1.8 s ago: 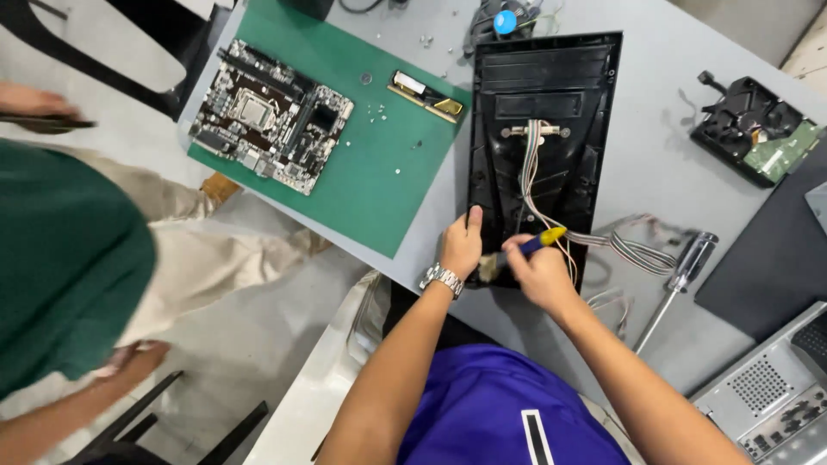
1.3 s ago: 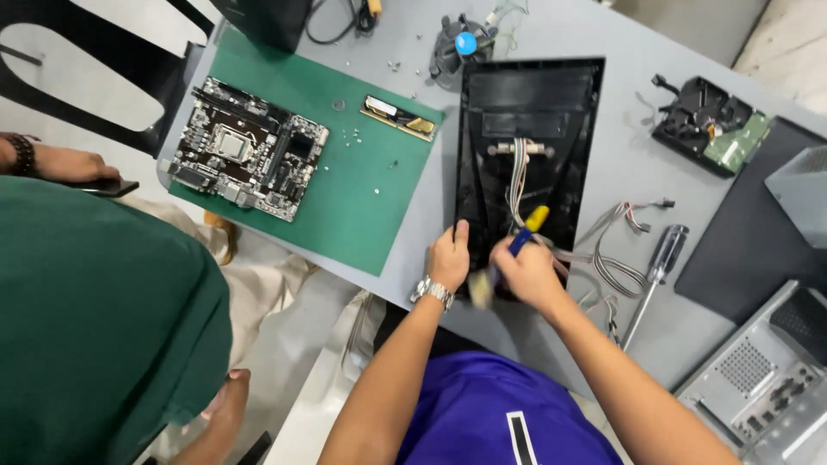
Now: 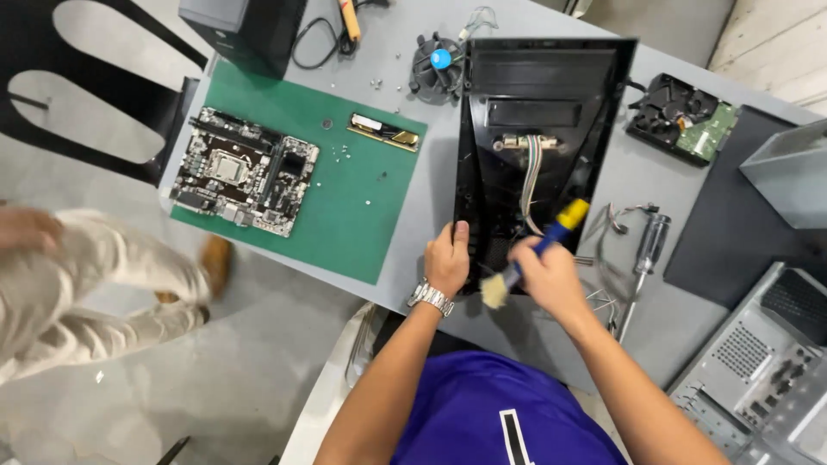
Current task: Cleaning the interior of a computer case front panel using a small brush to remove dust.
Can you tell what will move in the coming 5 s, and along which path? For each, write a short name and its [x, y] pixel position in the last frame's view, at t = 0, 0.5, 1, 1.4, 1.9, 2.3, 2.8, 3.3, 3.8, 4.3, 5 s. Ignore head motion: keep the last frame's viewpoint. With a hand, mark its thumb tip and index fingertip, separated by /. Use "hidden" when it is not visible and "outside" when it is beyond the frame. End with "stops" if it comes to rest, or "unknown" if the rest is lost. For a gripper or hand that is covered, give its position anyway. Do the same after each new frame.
black computer case front panel: [536, 161] [521, 149] [532, 149] [508, 151] [506, 148] [523, 158] [522, 149] [538, 157] [541, 179] [513, 196] [489, 237]
blue and yellow brush: [536, 251] [549, 274] [542, 268] [573, 263] [546, 283] [515, 253] [564, 272] [541, 266] [531, 246] [519, 267] [516, 312]
left hand: [461, 222]/[463, 231] [461, 216]/[465, 225] [458, 212]/[450, 211] [453, 211]/[452, 217] [445, 216]/[449, 209] [467, 223]/[455, 223] [456, 209]/[445, 207] [459, 224]/[451, 219] [465, 245]/[455, 239] [451, 263]/[454, 282] [471, 269]/[457, 265]
right hand: [517, 247]/[513, 255] [514, 279]/[520, 271] [505, 267]/[501, 275] [525, 262]/[515, 269] [500, 266]/[491, 266] [492, 262]/[487, 271] [524, 259]/[509, 272] [500, 246]/[498, 239] [495, 224]/[496, 212] [482, 252]/[487, 246] [497, 311]/[496, 299]

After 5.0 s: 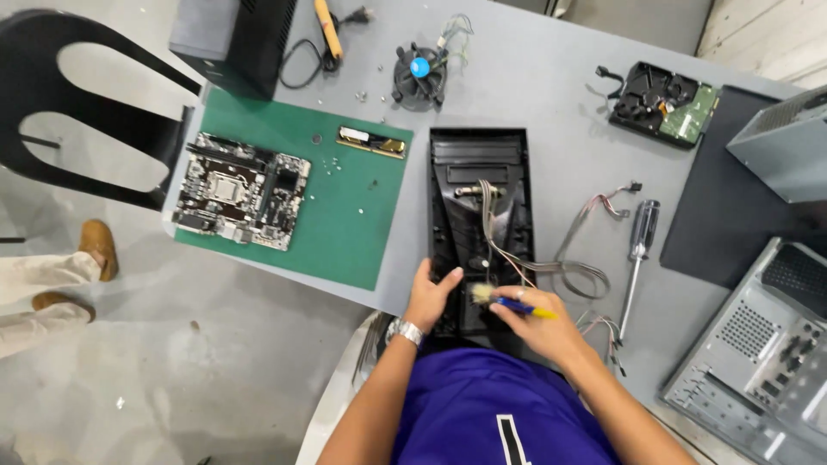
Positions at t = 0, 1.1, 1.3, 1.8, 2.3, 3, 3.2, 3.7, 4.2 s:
black computer case front panel: [482, 232] [491, 214] [485, 216] [490, 215] [489, 212] [491, 215] [488, 220] stops
blue and yellow brush: [512, 304] [497, 285] [500, 280] [510, 283] [498, 284] [485, 285] [479, 201] [506, 184] [499, 232]
left hand: [466, 266]/[453, 263] [451, 254]/[443, 258] [454, 261]/[450, 265] [447, 259]/[447, 265] [451, 258]/[451, 262] [445, 253]/[455, 266] [444, 251]/[454, 265] [450, 241]/[447, 254] [438, 222]/[449, 251]
right hand: [493, 304]/[491, 293] [478, 292]/[481, 292] [492, 298]/[512, 305] [493, 293]/[520, 299] [489, 294]/[504, 295] [471, 287]/[467, 284] [458, 204]/[456, 198] [485, 197]/[496, 195] [494, 225]/[496, 229]

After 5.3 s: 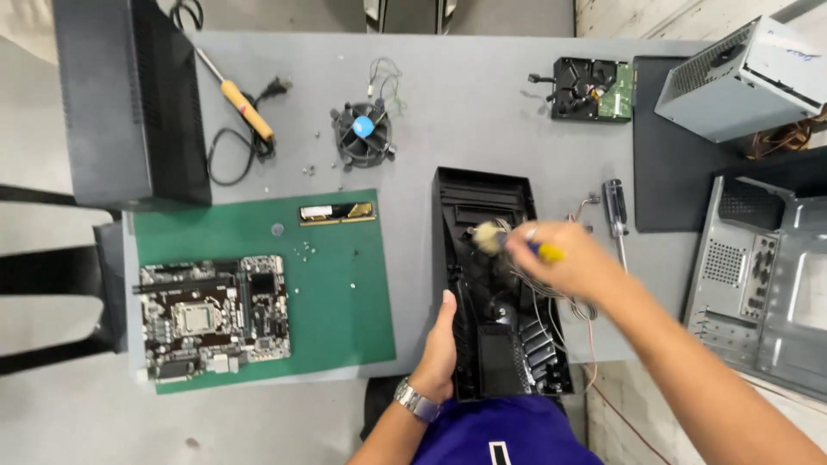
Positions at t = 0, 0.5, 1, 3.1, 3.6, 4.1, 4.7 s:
black computer case front panel: [498, 284] [477, 269] [478, 271] [469, 214] [471, 217] [471, 217] [476, 252]
blue and yellow brush: [517, 244] [664, 295] [603, 403] [490, 247] [491, 244] [493, 241] [525, 237]
bundle of front panel wires: [569, 284] [569, 284] [562, 294] [471, 123] stops
left hand: [448, 292]/[464, 300] [440, 304]/[422, 289] [523, 289]/[521, 285] [465, 270]/[473, 228] [477, 254]/[473, 228] [479, 255]/[474, 225] [464, 269]/[471, 231]
right hand: [509, 252]/[506, 255] [664, 272]/[654, 291] [576, 393]/[603, 430] [480, 242]/[481, 252] unknown

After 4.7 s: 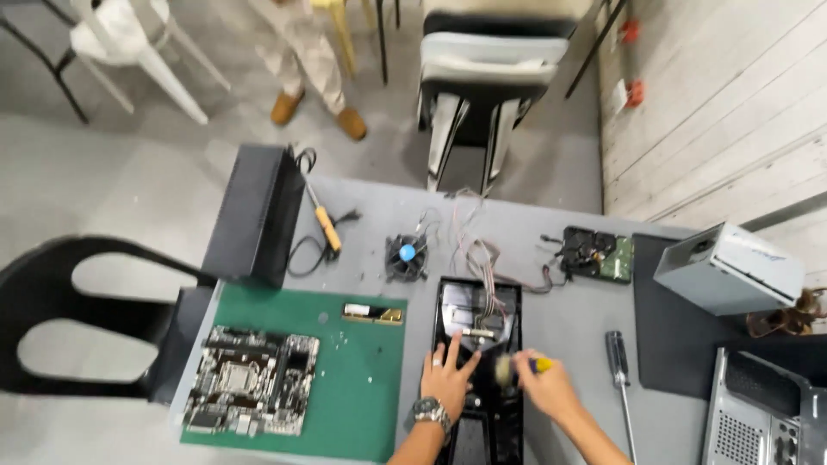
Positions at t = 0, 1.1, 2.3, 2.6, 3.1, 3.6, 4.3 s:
blue and yellow brush: [523, 367] [519, 424] [512, 428] [515, 395] [516, 425] [516, 427] [503, 427]
left hand: [468, 388]/[479, 353] [469, 384]/[480, 352] [473, 385]/[481, 352] [472, 384]/[480, 352] [493, 426]/[470, 388] [483, 421]/[474, 387] [483, 419]/[472, 384]
right hand: [520, 356]/[515, 370] [512, 406]/[520, 440] [497, 426]/[514, 435] [507, 398]/[513, 396] [511, 433]/[510, 437] [513, 442]/[523, 438] [490, 441]/[504, 439]

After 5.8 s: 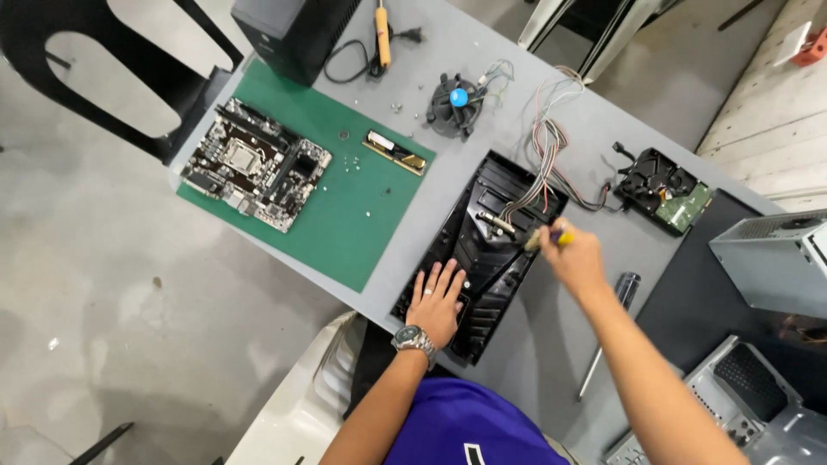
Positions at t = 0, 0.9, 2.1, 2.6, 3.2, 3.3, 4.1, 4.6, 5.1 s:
blue and yellow brush: [549, 238] [549, 226] [482, 203] [492, 219] [517, 233] [523, 245] [519, 262] [490, 244] [506, 214]
right hand: [543, 233]/[552, 239] [538, 225]/[540, 228] [472, 199]/[478, 206] [477, 221]/[478, 223] [504, 232]/[511, 224] [514, 251]/[519, 244] [509, 263]/[509, 251] [483, 243]/[485, 230] [498, 216]/[498, 202]

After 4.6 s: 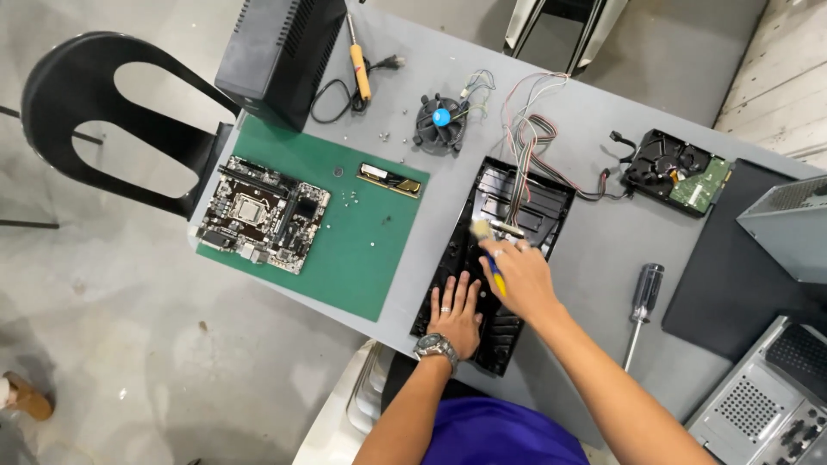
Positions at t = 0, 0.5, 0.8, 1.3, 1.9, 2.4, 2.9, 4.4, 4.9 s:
black computer case front panel: [495, 265] [493, 266] [489, 268] [493, 270] [485, 286] [489, 284] [486, 283] [494, 282] [495, 283]
blue and yellow brush: [491, 258] [502, 226] [546, 214] [558, 228] [542, 201] [553, 194] [532, 199] [544, 269] [533, 277]
left hand: [480, 317]/[476, 283] [480, 316]/[476, 282] [479, 318]/[477, 284] [479, 319]/[478, 283] [471, 331]/[472, 297] stops
right hand: [484, 259]/[484, 245] [494, 229]/[493, 215] [529, 209]/[531, 214] [544, 234]/[537, 232] [527, 202]/[522, 193] [548, 196]/[562, 199] [523, 197]/[513, 201] [534, 276]/[529, 276] [518, 288]/[540, 286]

